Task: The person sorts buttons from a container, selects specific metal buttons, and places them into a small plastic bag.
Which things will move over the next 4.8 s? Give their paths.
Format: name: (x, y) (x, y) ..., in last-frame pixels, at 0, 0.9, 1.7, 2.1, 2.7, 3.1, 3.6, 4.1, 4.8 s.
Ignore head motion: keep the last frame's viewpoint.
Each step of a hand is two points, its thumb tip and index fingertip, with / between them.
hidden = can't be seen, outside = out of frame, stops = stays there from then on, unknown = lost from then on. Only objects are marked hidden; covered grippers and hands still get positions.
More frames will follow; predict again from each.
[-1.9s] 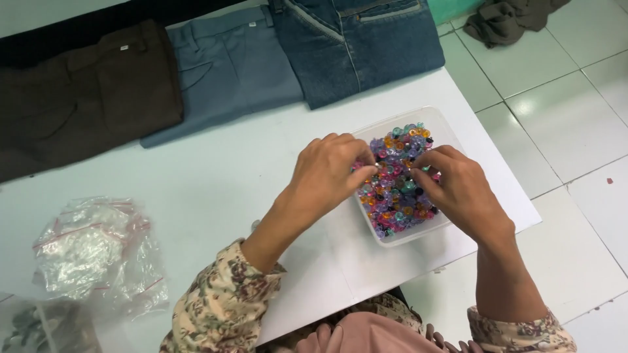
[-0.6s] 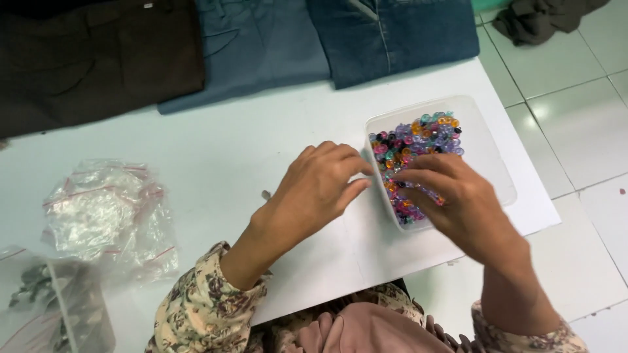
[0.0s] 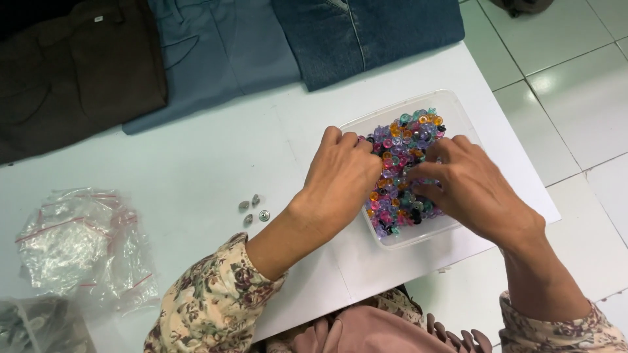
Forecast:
left hand: (354, 170)/(360, 185) (373, 160)/(376, 174) (398, 170)/(389, 172) (392, 185)/(386, 181) (373, 179)/(378, 190) (407, 227)/(387, 226) (365, 177)/(374, 188) (356, 177)/(367, 187) (366, 177)/(376, 186)
right hand: (413, 189)/(408, 181) (423, 181)/(419, 175) (412, 177)/(409, 161) (446, 185)/(442, 175) (427, 188)/(437, 203) (423, 215)/(439, 227) (455, 203)/(411, 205) (443, 196)/(406, 188) (412, 197)/(423, 213)

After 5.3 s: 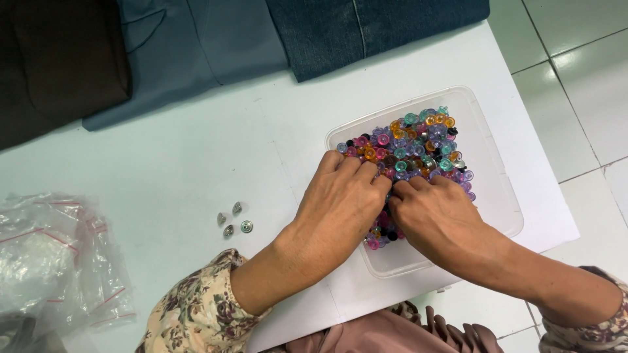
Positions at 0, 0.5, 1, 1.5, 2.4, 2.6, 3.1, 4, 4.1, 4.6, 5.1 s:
silver metal button: hidden hidden hidden hidden (395, 198) (392, 201) (392, 197) (390, 195) (390, 195) (313, 218) (223, 243)
silver metal button: hidden hidden hidden hidden hidden hidden hidden (416, 219) (414, 221) (376, 221) (245, 236)
left hand: (367, 190)/(371, 198) (353, 190)/(363, 197) (344, 200)/(360, 203) (354, 191)/(365, 195) (390, 201)/(399, 188) (389, 200)/(398, 189) (385, 197)/(397, 187) (382, 197)/(392, 189) (382, 197)/(393, 189) (304, 228)/(312, 214) (221, 250)/(226, 236)
right hand: (408, 206)/(411, 217) (382, 238)/(372, 230) (444, 226)/(425, 223) (399, 232)/(392, 243) (441, 221)/(403, 218) (457, 223)/(426, 221) (464, 225)/(433, 210) (427, 218)/(401, 208) (424, 221)/(398, 213) (383, 231)/(370, 210) (248, 240)/(244, 238)

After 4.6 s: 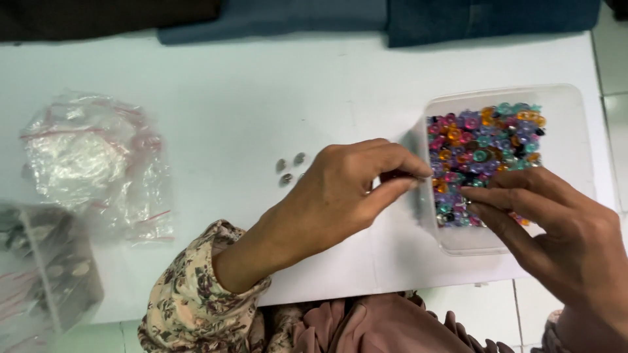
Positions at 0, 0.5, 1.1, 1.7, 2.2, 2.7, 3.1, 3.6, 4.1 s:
silver metal button: (422, 179) (283, 193) (293, 198) stops
silver metal button: (466, 200) (308, 191) stops
silver metal button: hidden hidden hidden hidden hidden hidden (485, 211) (471, 189) (461, 190)
left hand: (414, 186)/(428, 174) (282, 198)/(289, 186) (447, 185)/(455, 171) (461, 192)/(472, 183) (455, 194)/(468, 185) (456, 195)/(467, 187) (490, 223)/(486, 203) (467, 191)/(482, 180) (452, 192)/(470, 183)
right hand: (475, 211)/(468, 187) (313, 194)/(309, 192) (526, 178)/(518, 154) (482, 242)/(450, 223) (465, 182)/(465, 161) (474, 212)/(458, 198) (491, 219)/(483, 216) (513, 203)/(488, 178) (559, 193)/(522, 163)

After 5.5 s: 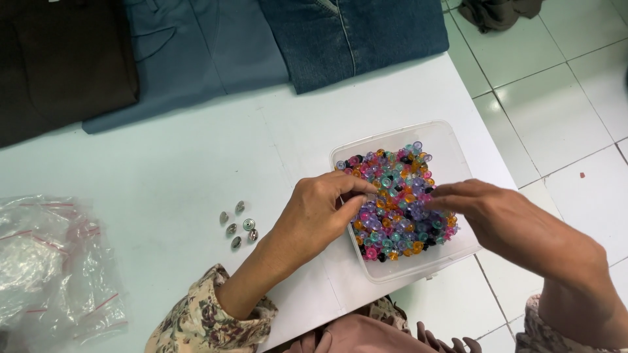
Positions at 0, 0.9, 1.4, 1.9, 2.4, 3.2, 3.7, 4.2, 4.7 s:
silver metal button: (371, 196) (365, 186) (358, 179) (358, 178) (359, 182) (239, 247) (226, 254) stops
silver metal button: hidden hidden hidden hidden hidden (273, 276) (240, 250) stops
left hand: (362, 198)/(377, 190) (358, 186)/(368, 178) (352, 181)/(359, 174) (353, 181)/(361, 171) (348, 185)/(359, 174) (224, 258)/(239, 250) (207, 253)/(209, 235) (342, 215)/(351, 200) (351, 190)/(363, 182)
right hand: (475, 211)/(421, 202) (450, 193)/(392, 196) (419, 205)/(383, 204) (394, 173)/(375, 176) (373, 176)/(380, 184) (273, 286)/(271, 276) (259, 253)/(248, 251) (395, 192)/(385, 185) (374, 175)/(372, 181)

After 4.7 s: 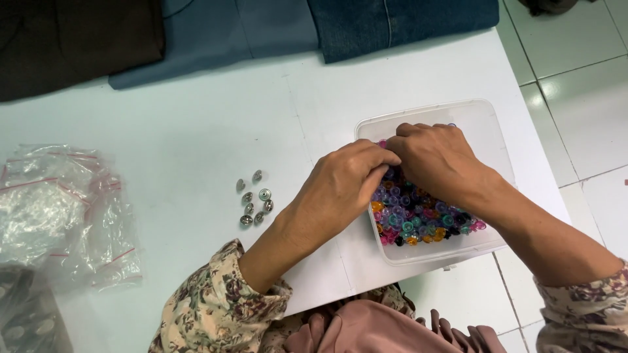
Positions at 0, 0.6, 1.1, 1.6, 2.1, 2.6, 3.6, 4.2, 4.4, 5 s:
silver metal button: hidden (400, 159) (387, 147) (389, 150) (388, 151) (346, 158) (255, 239) stops
left hand: (382, 163)/(396, 156) (399, 168)/(393, 161) (386, 154)/(378, 153) (388, 156)/(380, 155) (387, 159)/(379, 156) (339, 172)/(333, 161) (245, 245)/(242, 241) (201, 255)/(198, 243) (148, 287)/(143, 275) (96, 329)/(98, 319)
right hand: (404, 154)/(402, 160) (407, 154)/(387, 154) (397, 192)/(387, 178) (432, 155)/(406, 147) (405, 159)/(398, 161) (390, 164)/(391, 151) (272, 239)/(270, 234) (259, 242)/(253, 235) (210, 257)/(205, 253) (77, 236)/(31, 229)

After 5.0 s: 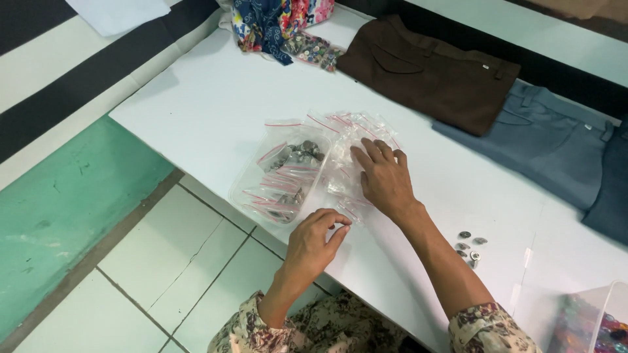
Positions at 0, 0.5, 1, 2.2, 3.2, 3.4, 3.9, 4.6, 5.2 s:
small clear zip bag with red strip: (361, 167) (360, 199) (485, 234) (487, 225) (483, 213) (487, 219) (490, 225) (484, 214) (489, 229)
silver metal button: (464, 234) (464, 234) (464, 234) (464, 234) (483, 235) (524, 224) (521, 226) hidden hidden
left hand: (347, 228)/(348, 223) (335, 198)/(375, 218) (489, 231)/(497, 230) (490, 251)/(508, 212) (486, 235)/(496, 201) (492, 244)/(502, 208) (494, 249)/(506, 215) (487, 235)/(498, 202) (491, 251)/(506, 218)
right hand: (366, 174)/(355, 152) (382, 211)/(372, 202) (522, 269)/(502, 250) (502, 239)/(498, 238) (485, 239)/(486, 232) (526, 230)/(529, 222) (530, 230)/(529, 223) (486, 259)/(485, 252) (526, 237)/(527, 228)

